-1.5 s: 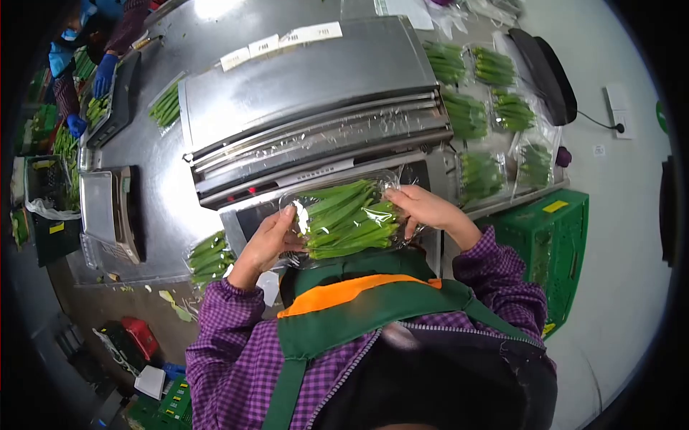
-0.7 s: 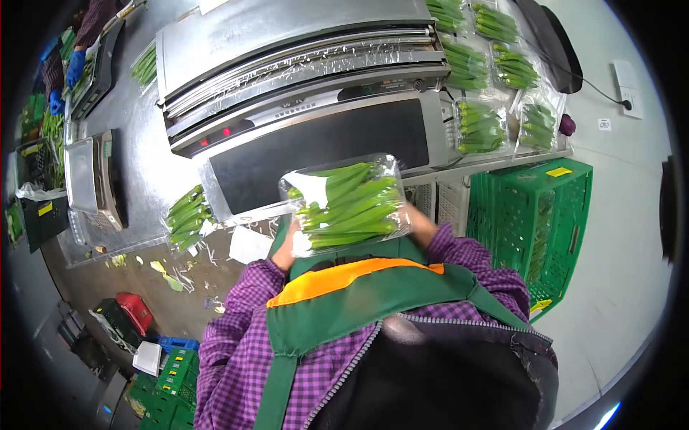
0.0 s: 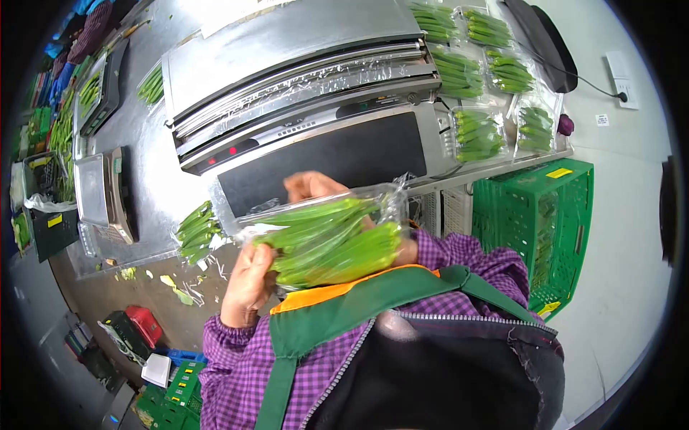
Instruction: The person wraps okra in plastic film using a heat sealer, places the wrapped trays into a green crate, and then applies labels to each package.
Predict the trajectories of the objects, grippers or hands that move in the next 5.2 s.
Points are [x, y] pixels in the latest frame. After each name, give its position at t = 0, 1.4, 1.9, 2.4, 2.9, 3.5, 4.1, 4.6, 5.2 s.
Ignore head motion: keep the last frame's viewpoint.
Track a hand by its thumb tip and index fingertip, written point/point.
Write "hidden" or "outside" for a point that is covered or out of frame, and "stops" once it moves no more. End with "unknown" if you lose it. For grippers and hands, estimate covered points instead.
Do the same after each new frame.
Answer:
film-wrapped okra tray: [326, 239] [158, 242] [157, 246] [157, 246] [157, 246] hidden hidden hidden hidden
empty label backing strip: hidden hidden hidden hidden hidden [412, 182] [395, 179] [404, 195] [434, 205]
left hand: [262, 243]/[284, 237] [134, 246]/[132, 245] [186, 250]/[181, 246] [274, 217]/[279, 210] [448, 266]/[447, 258] [418, 230]/[416, 221] [417, 158]/[420, 147] [415, 165]/[418, 155] [446, 158]/[442, 144]
right hand: [319, 182]/[285, 192] [214, 207]/[217, 206] [219, 222]/[223, 217] [335, 238]/[332, 227] [451, 262]/[448, 256] [423, 189]/[430, 183] [410, 205]/[410, 201] [423, 220]/[422, 214] [436, 257]/[434, 252]

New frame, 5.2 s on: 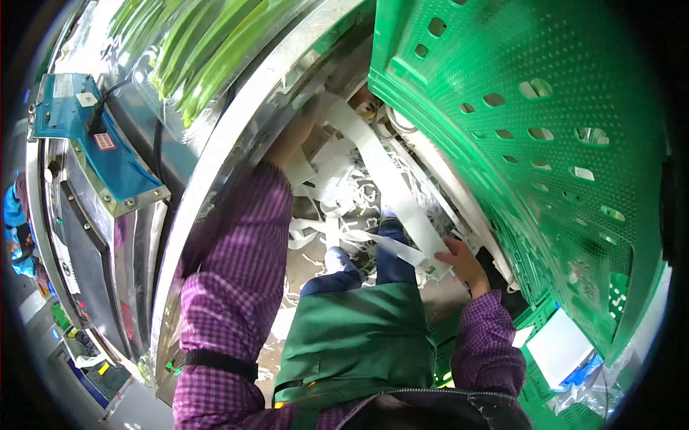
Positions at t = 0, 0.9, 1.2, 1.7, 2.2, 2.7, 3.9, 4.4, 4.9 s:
empty label backing strip: [388, 181] [358, 214] [352, 246] [354, 234] [350, 128] stops
white strip of printed labels: hidden [286, 169] [286, 169] [286, 169] [286, 169] hidden [309, 197] [371, 265] [407, 394]
left hand: [320, 106]/[305, 90] [346, 223]/[353, 226] [297, 205]/[307, 199] [345, 257]/[316, 215] [384, 230]/[384, 224] [383, 39]/[385, 32] [297, 176]/[283, 159] [304, 153]/[289, 128] [393, 325]/[413, 289]
right hand: [434, 263]/[431, 252] [371, 280]/[365, 251] [395, 306]/[389, 294] [387, 258]/[386, 251] [412, 224]/[406, 224] [408, 248]/[408, 246] [333, 212]/[332, 203] [417, 315]/[415, 306] [452, 381]/[451, 375]

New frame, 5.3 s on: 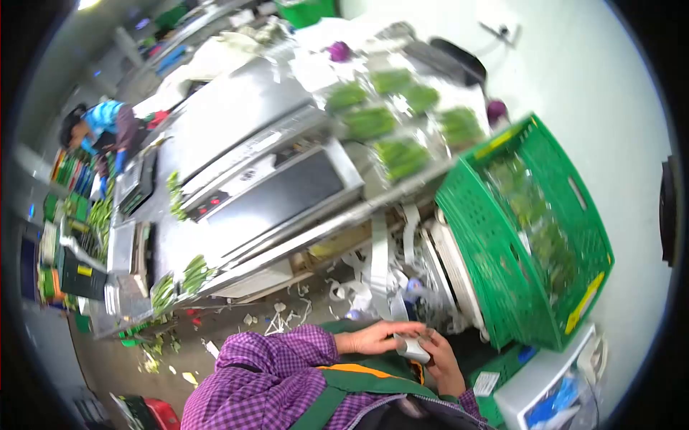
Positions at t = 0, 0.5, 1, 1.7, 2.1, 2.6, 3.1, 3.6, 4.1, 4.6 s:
white strip of printed labels: [409, 346] [330, 314] [370, 334] [371, 331] [359, 304] [410, 288] [484, 217] [517, 196] [515, 181] [515, 158]
white barcode label: hidden hidden hidden hidden hidden [401, 290] [511, 227] [496, 223] stops
left hand: [400, 342]/[422, 329] [321, 259]/[320, 251] [367, 314]/[378, 286] [371, 299]/[384, 286] [369, 316]/[379, 309] [402, 271]/[412, 271] [441, 206]/[451, 214] [469, 211]/[472, 235] [473, 225]/[473, 237] [466, 179]/[476, 190]
right hand: [420, 342]/[419, 331] [368, 355]/[356, 345] [389, 327]/[377, 312] [392, 348]/[372, 330] [456, 238]/[458, 228] [414, 289]/[413, 272] [527, 226]/[524, 223] [504, 222]/[502, 225] [495, 223]/[503, 215] [493, 201]/[489, 184]

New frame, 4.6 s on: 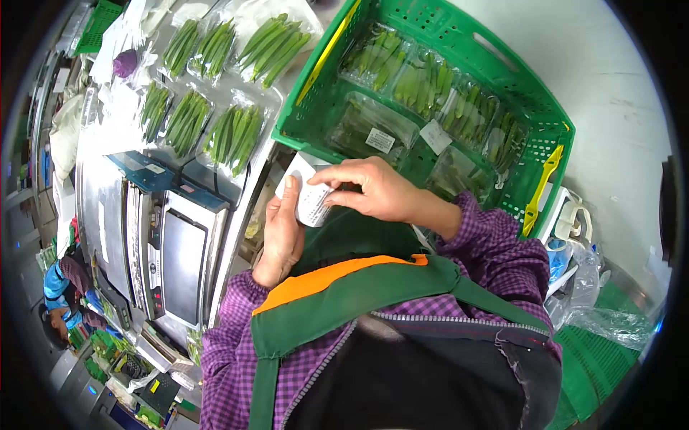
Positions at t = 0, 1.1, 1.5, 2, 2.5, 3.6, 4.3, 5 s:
white strip of printed labels: [308, 191] [319, 209] [310, 200] [325, 196] [317, 217] [384, 247] [422, 240] [388, 236]
white barcode label: [315, 206] [388, 52] [384, 56] [391, 49] stops
white barcode label: hidden hidden hidden [330, 206] [451, 80] [443, 78] stops
white barcode label: hidden hidden hidden hidden hidden [403, 270] [451, 255] [476, 202]
left hand: [288, 180]/[311, 178] [291, 216]/[325, 213] [289, 200]/[303, 192] [301, 189]/[320, 174] [288, 213]/[310, 205] [366, 248]/[378, 232] [403, 237]/[409, 221] [355, 253]/[365, 232]
right hand: [332, 204]/[315, 184] [389, 48]/[390, 37] [375, 59]/[371, 40] [343, 199]/[331, 193] [454, 75]/[453, 69] [404, 270]/[397, 259] [446, 250]/[439, 241] [483, 191]/[479, 187]

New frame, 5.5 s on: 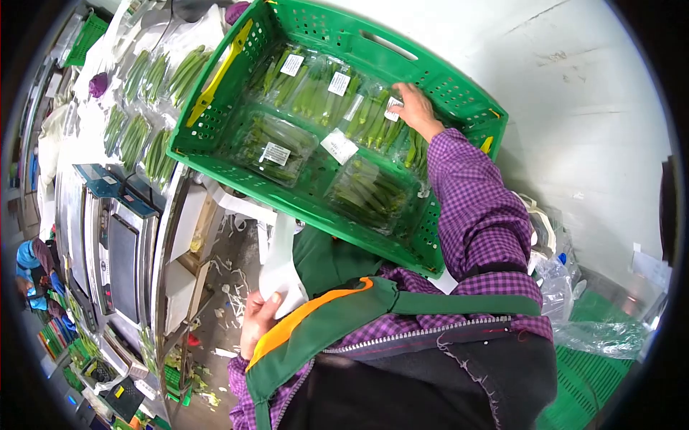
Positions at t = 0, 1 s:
white strip of printed labels: [280, 269] [250, 243]
white barcode label: [394, 109] [387, 123]
left hand: [267, 295]/[280, 282] [213, 256]/[226, 240]
right hand: [393, 107]/[396, 95] [335, 193]/[329, 191]

